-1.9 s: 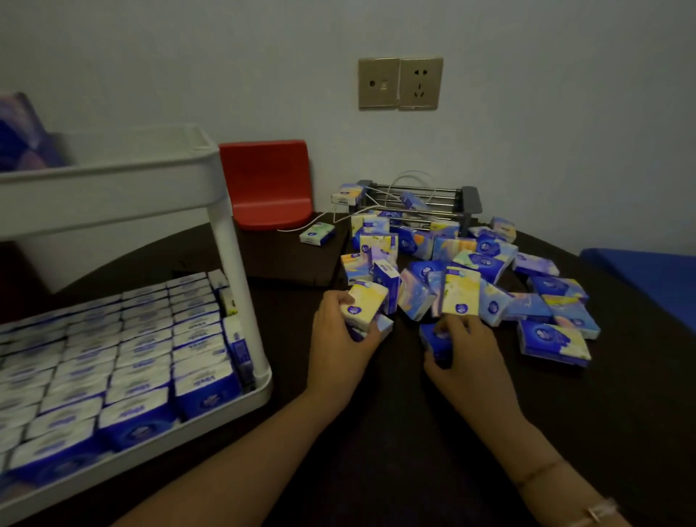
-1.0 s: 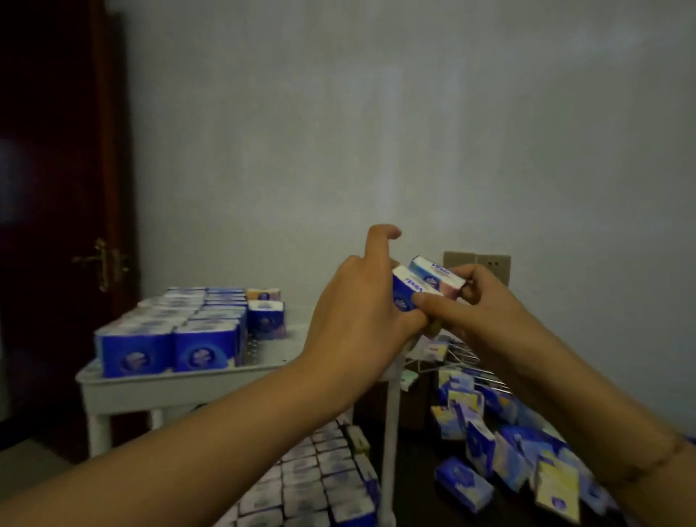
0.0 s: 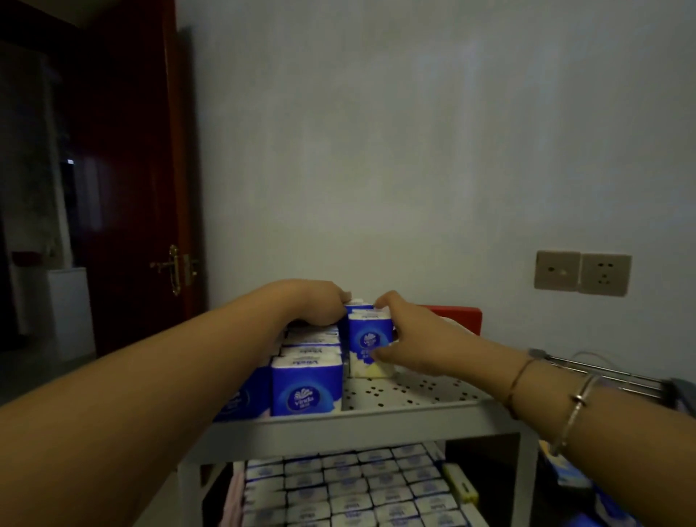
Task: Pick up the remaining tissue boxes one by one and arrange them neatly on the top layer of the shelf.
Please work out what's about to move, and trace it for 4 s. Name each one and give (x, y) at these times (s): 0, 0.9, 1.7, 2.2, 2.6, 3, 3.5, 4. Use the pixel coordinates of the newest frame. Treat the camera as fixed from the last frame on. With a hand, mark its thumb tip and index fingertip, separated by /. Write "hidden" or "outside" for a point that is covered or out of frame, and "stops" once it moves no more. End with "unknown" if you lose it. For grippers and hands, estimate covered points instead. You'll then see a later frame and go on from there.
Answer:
blue and yellow tissue pack: (371, 346) (357, 342) stops
blue and white tissue pack: outside outside outside outside outside outside outside (404, 334)
yellow and blue tissue pack: outside outside outside outside outside outside outside (414, 297)
left hand: (345, 305)/(348, 291) (349, 304)/(345, 305) outside outside/(569, 502) outside/(635, 516) outside outside (338, 305)/(341, 281)
right hand: (365, 352)/(370, 304) (375, 355)/(368, 356) outside outside outside outside outside (415, 330)/(416, 308)

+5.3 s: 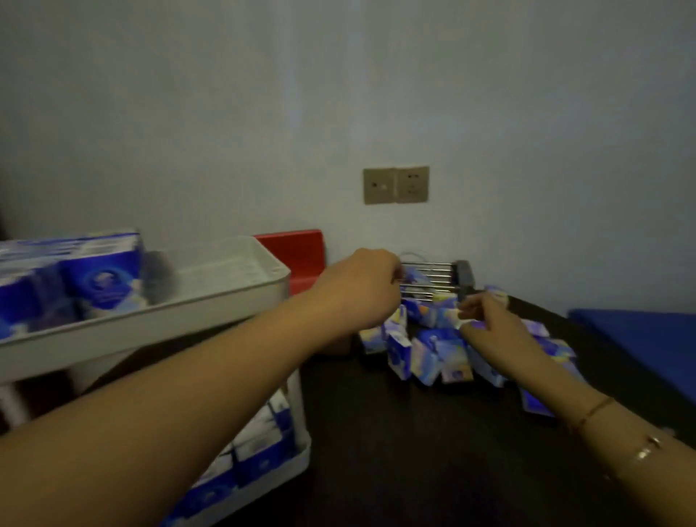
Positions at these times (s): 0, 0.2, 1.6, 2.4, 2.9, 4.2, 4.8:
blue and lilac tissue pack: (399, 354) (399, 354) (363, 203) (118, 279) (103, 290) hidden hidden
blue and orange tissue pack: (425, 362) (425, 362) (388, 197) (132, 237) (101, 260) hidden hidden
left hand: (387, 281)/(400, 274) (403, 333)/(411, 316) (393, 214)/(357, 170) (38, 242)/(64, 255) (42, 250)/(77, 255) (417, 379)/(414, 365) (436, 350)/(429, 357)
right hand: (461, 327)/(458, 309) (477, 358)/(475, 347) (363, 240)/(399, 193) (132, 291)/(150, 253) (81, 304)/(130, 286) (458, 376)/(470, 355) (459, 365)/(470, 343)

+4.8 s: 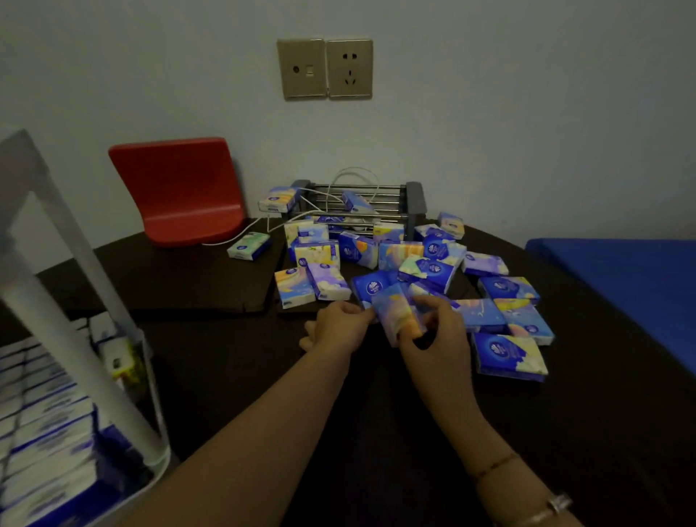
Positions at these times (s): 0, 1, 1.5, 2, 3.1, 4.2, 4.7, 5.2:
blue and orange tissue pack: (398, 313) (374, 327) (261, 130) hidden hidden hidden hidden hidden
dark blue tissue pack: (373, 288) (344, 312) (251, 126) hidden hidden hidden hidden hidden
purple floral tissue pack: (327, 280) (327, 280) (327, 280) (327, 280) (327, 280) (339, 282) (355, 288) (346, 183)
pale blue tissue pack: hidden hidden (420, 374) hidden hidden (423, 309) (428, 308) (394, 145)
left hand: (373, 300)/(364, 309) (338, 324)/(344, 307) (248, 181)/(251, 106) unknown
right hand: (399, 321)/(416, 291) (371, 330)/(384, 295) (279, 159)/(290, 124) unknown

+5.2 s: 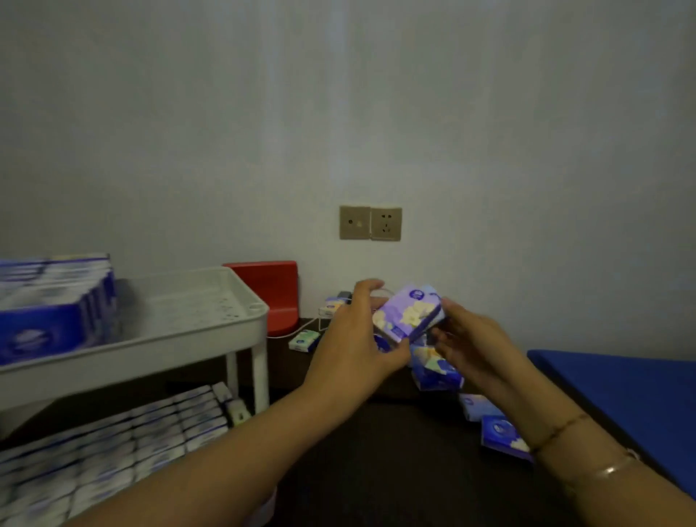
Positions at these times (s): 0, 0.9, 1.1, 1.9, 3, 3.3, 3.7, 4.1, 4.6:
purple floral tissue pack: (408, 313) (153, 262) (160, 270) (141, 271) (141, 278) stops
pale blue tissue pack: (431, 296) (138, 234) (126, 249) (120, 251) hidden hidden hidden hidden hidden
orange and pastel blue tissue pack: hidden hidden hidden hidden (346, 370) (345, 370) (354, 380) (370, 345) (310, 237)
blue swirl tissue pack: hidden hidden hidden hidden (424, 376) (425, 377) (407, 392) (401, 358) (338, 218)
left hand: (411, 348)/(390, 279) (91, 255)/(92, 247) (93, 259)/(95, 247) (90, 261)/(96, 250) (359, 390)/(361, 374) (365, 389)/(356, 367) (357, 398)/(353, 382) (387, 366)/(363, 330) (333, 259)/(308, 198)
right hand: (439, 299)/(426, 308) (147, 266)/(150, 246) (149, 276)/(145, 259) (124, 292)/(136, 304) (427, 385)/(427, 373) (416, 396)/(425, 369) (395, 402)/(409, 381) (411, 336)/(398, 350) (310, 244)/(321, 239)

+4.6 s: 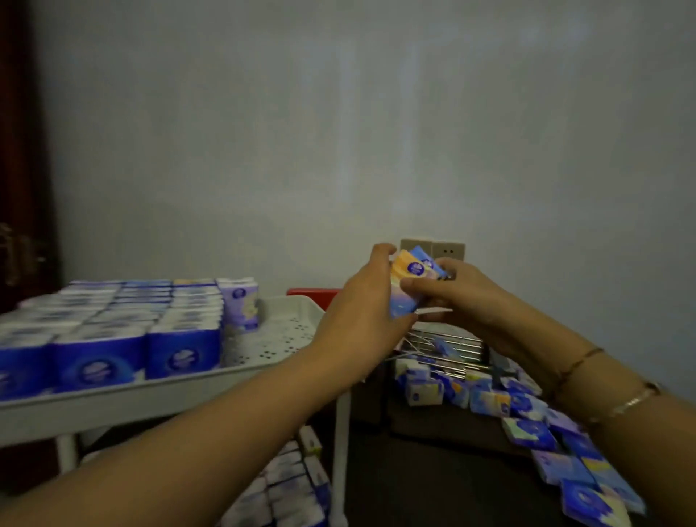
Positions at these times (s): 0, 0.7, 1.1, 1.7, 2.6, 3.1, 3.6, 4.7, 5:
orange and pastel blue tissue pack: (407, 280) (253, 312) (245, 310) (244, 317) stops
blue swirl tissue pack: (427, 262) (254, 286) (241, 290) hidden hidden hidden hidden hidden hidden
blue and cream tissue pack: (595, 507) (595, 507) (595, 507) (595, 507) (572, 521) (556, 525) (526, 481) (329, 243) (287, 250)
light blue and yellow tissue pack: (614, 484) (614, 484) (614, 484) (614, 484) (614, 484) (609, 481) (607, 501) (338, 278) (265, 286)
left hand: (425, 302)/(403, 243) (218, 289)/(213, 296) (212, 289)/(210, 294) (427, 325)/(430, 313) (559, 525)/(516, 457) outside/(542, 493) (507, 460)/(508, 458) (339, 268)/(331, 237) (278, 245)/(270, 236)
right hand: (400, 285)/(406, 279) (246, 313)/(268, 293) (241, 332)/(239, 335) (473, 364)/(460, 358) outside/(566, 486) (592, 510)/(593, 471) (598, 519)/(603, 483) (353, 275)/(351, 206) (277, 297)/(285, 264)

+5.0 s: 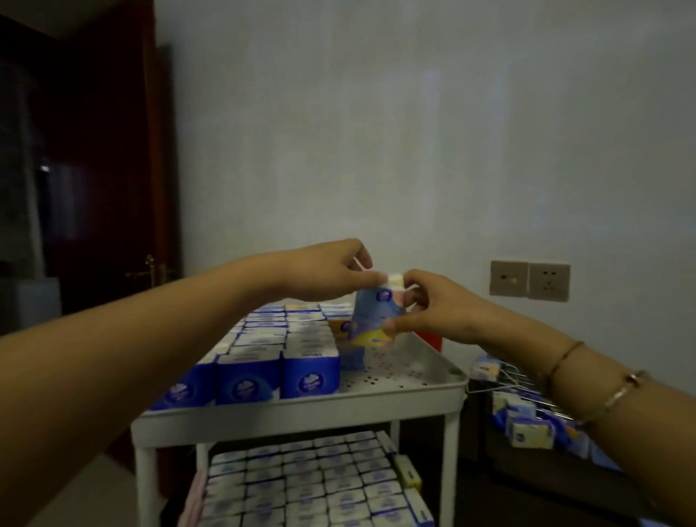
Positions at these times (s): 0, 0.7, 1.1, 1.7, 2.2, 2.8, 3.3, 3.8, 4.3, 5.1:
blue and cream tissue pack: (391, 279) (346, 322) hidden hidden hidden hidden hidden hidden hidden hidden
light blue and yellow tissue pack: (376, 315) (354, 350) (360, 361) (360, 361) (360, 361) (360, 361) (360, 361) hidden hidden hidden
periwinkle and pink tissue pack: outside outside outside outside outside (645, 516) (637, 411) (442, 313) (367, 359) (366, 367)
blue and green tissue pack: (685, 503) (685, 503) (685, 503) (685, 503) (683, 501) outside (666, 428) (462, 285) (369, 328) hidden
left hand: (386, 276)/(374, 266) (317, 318)/(320, 318) (403, 299)/(414, 288) outside outside outside/(617, 480) (659, 442)/(617, 378) (458, 324)/(420, 279) (321, 322)/(318, 334) (429, 301)/(434, 303)
right hand: (383, 325)/(388, 292) (356, 365)/(359, 364) (460, 334)/(449, 318) outside outside outside (654, 375)/(625, 388) (445, 325)/(435, 295) (363, 372)/(376, 320) (496, 357)/(483, 337)

